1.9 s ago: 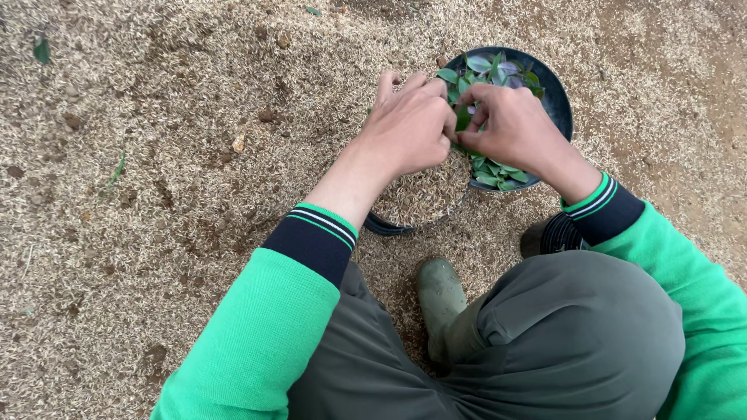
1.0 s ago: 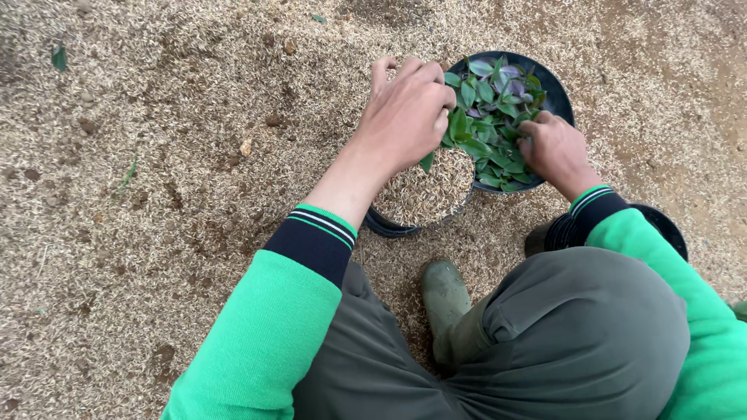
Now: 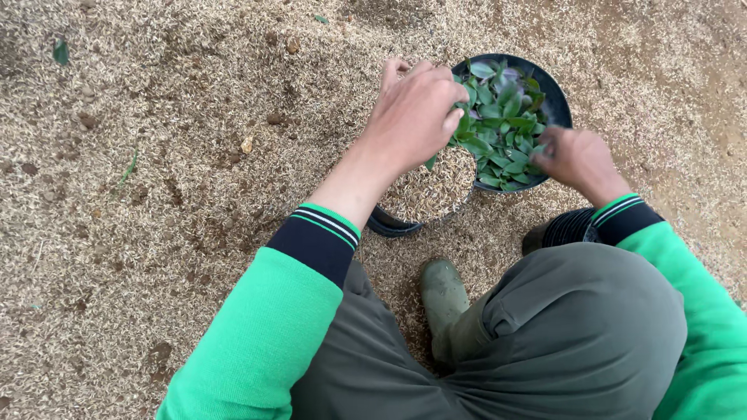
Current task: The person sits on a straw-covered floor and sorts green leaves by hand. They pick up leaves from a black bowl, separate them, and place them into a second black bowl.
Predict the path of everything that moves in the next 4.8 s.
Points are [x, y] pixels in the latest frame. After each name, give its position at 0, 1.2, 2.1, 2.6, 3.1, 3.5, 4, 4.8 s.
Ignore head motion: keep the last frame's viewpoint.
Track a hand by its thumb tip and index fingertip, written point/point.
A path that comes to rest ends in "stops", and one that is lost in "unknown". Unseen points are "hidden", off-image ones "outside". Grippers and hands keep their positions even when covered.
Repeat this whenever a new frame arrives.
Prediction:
green leafy cutting: [538, 152] [520, 98] [512, 109] [493, 141] [502, 113] [516, 91] [469, 125] [458, 131]
left hand: [458, 110]/[461, 106] [481, 124]/[477, 128] [469, 114]/[469, 112] [492, 135]/[499, 122] [502, 115]/[500, 111] [478, 102]/[483, 92] [450, 106]/[458, 89] [451, 108]/[459, 90]
right hand: [518, 144]/[529, 123] [536, 88]/[518, 86] [517, 96]/[512, 85] [497, 136]/[507, 116] [488, 134]/[496, 110] [505, 102]/[502, 85] [474, 140]/[477, 120] [471, 157]/[466, 143]

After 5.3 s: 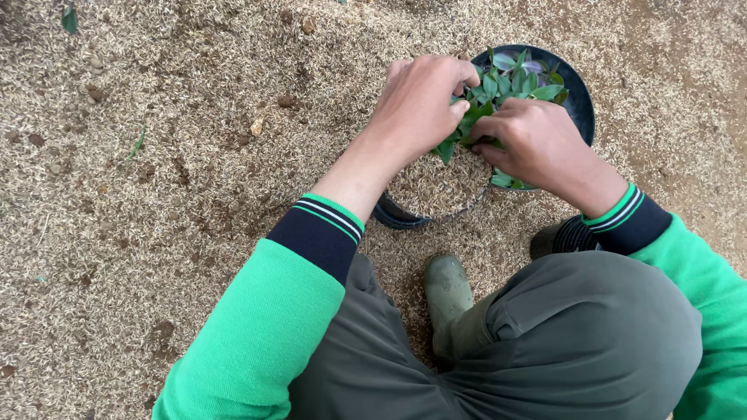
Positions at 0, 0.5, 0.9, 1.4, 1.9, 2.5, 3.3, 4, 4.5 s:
green and purple cutting: hidden hidden hidden [525, 131] [560, 102] [525, 112] [562, 104] [567, 104] [570, 94]
left hand: [461, 103]/[474, 86] [466, 103]/[475, 82] [458, 99]/[465, 80] [456, 101]/[465, 83] [486, 119]/[493, 108] [515, 103]/[525, 87] [534, 105]/[530, 98] [522, 96]/[517, 90] [512, 95]/[508, 86]
right hand: [480, 154]/[477, 142] [500, 144]/[500, 127] [515, 107]/[514, 103] [508, 130]/[507, 115] [569, 90]/[575, 92] [541, 103]/[542, 103] [541, 120]/[536, 87] [550, 116]/[558, 93] [553, 107]/[558, 89]

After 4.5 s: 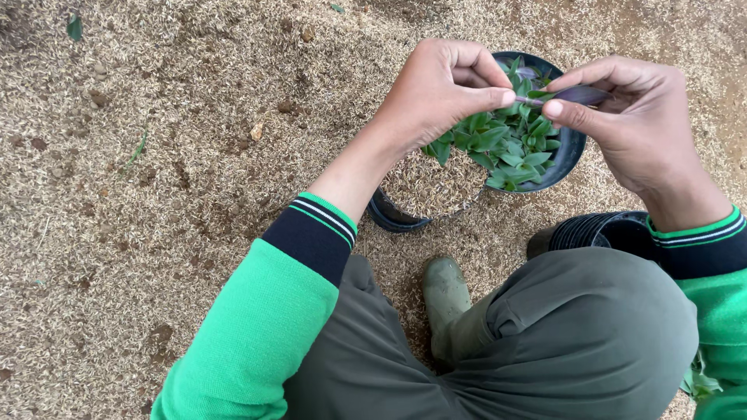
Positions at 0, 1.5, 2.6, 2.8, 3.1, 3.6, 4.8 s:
green and purple cutting: [563, 98] [473, 161] [472, 162] [473, 174] stops
broad-leaved green cutting: hidden hidden hidden hidden hidden [511, 146] [550, 85]
left hand: [507, 99]/[503, 91] [471, 97]/[480, 81] [458, 108]/[466, 88] [457, 107]/[465, 90] [456, 106]/[464, 89] [453, 106]/[459, 90] [513, 103]/[513, 105]
right hand: [547, 110]/[551, 92] [489, 168]/[460, 154] [505, 181]/[480, 163] [503, 163]/[490, 154] [491, 152]/[489, 142] [483, 144]/[478, 129] [529, 124]/[527, 84]

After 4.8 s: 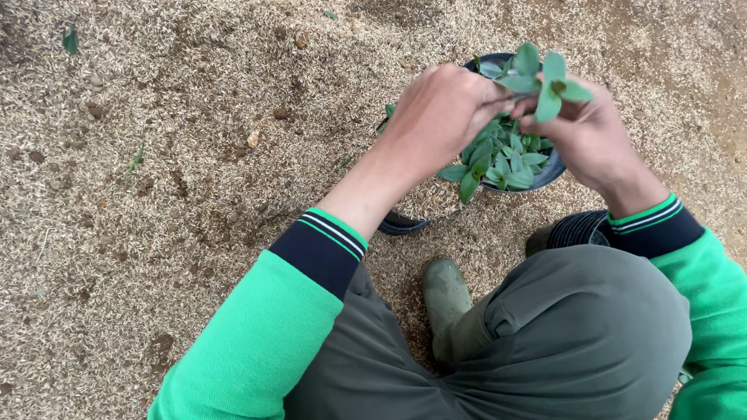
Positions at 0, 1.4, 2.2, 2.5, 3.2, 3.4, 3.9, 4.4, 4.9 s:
broad-leaved green cutting: [542, 85] [458, 146] [464, 151] [467, 144] [461, 155] [461, 155] [463, 152] [466, 155] [473, 156]
left hand: [507, 104]/[506, 106] [453, 95]/[462, 68] [444, 88]/[456, 65] [444, 88]/[456, 66] [437, 95]/[450, 71] [437, 94]/[450, 70] [441, 99]/[454, 76] stops
right hand: [523, 124]/[520, 85] [475, 160]/[464, 119] [471, 165]/[477, 121] [471, 162]/[480, 117] [458, 172]/[467, 127] [458, 173]/[464, 132] [470, 170]/[465, 127] [469, 173]/[463, 131] [501, 129]/[498, 114]

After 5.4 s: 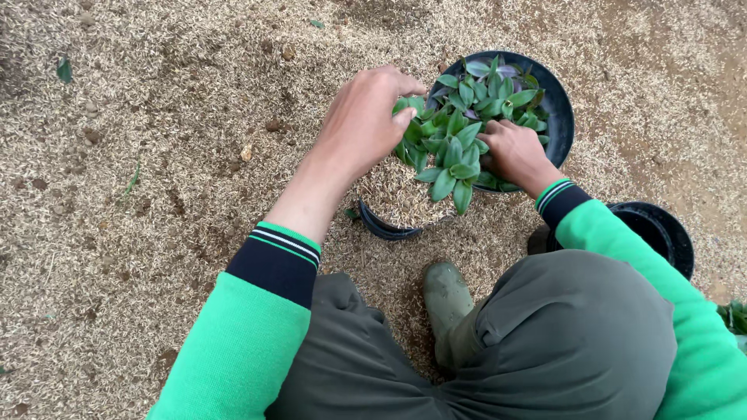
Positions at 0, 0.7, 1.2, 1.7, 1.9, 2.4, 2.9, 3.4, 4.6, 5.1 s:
purple-backed leafy cutting: [488, 131] [536, 91] [475, 65] [470, 61] [469, 59] [497, 87] [495, 94] [498, 96] [492, 91] [489, 100]
left hand: [411, 112]/[423, 93] [451, 118]/[450, 105] [463, 91]/[452, 96] [445, 85]/[441, 95] [473, 89]/[438, 103] [461, 105]/[455, 109] [452, 105]/[449, 114] [453, 99]/[450, 112] [468, 106]/[470, 103] [459, 111]/[457, 105]
right hand: [464, 150]/[456, 131] [552, 71]/[548, 75] [513, 76]/[508, 84] [490, 83]/[485, 126] [496, 88]/[476, 107] [484, 110]/[482, 88] [486, 114]/[485, 97] [489, 122]/[476, 102] [481, 112]/[475, 87] [482, 114]/[476, 101]

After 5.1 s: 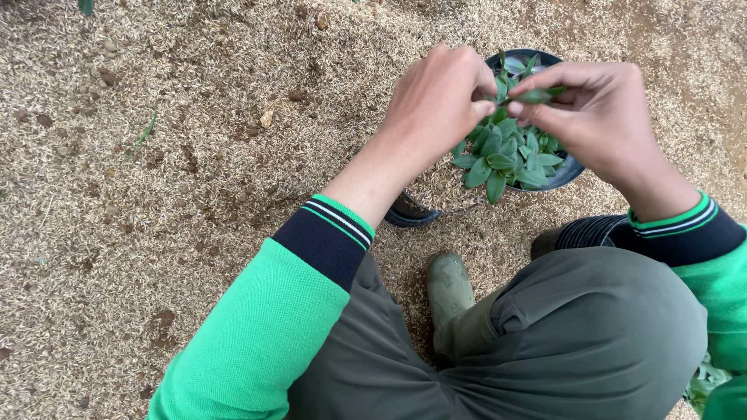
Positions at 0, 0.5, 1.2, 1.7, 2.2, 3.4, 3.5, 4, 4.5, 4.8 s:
purple-backed leafy cutting: [528, 96] [479, 123] [474, 124] [462, 121] [472, 129] hidden hidden hidden hidden hidden
left hand: [496, 103]/[494, 97] [469, 104]/[473, 79] [464, 103]/[467, 80] [449, 87]/[459, 70] [442, 87]/[453, 81] [389, 78]/[379, 95] [388, 87]/[380, 107] [385, 74]/[379, 88] [385, 81]/[348, 80] [394, 90]/[370, 84]
right hand: [519, 108]/[515, 95] [486, 148]/[473, 136] [487, 146]/[468, 133] [475, 144]/[453, 116] [476, 169]/[481, 140] [512, 93]/[468, 110] [505, 81]/[456, 98] [520, 116]/[473, 131] [492, 111]/[482, 104] [484, 122]/[466, 104]

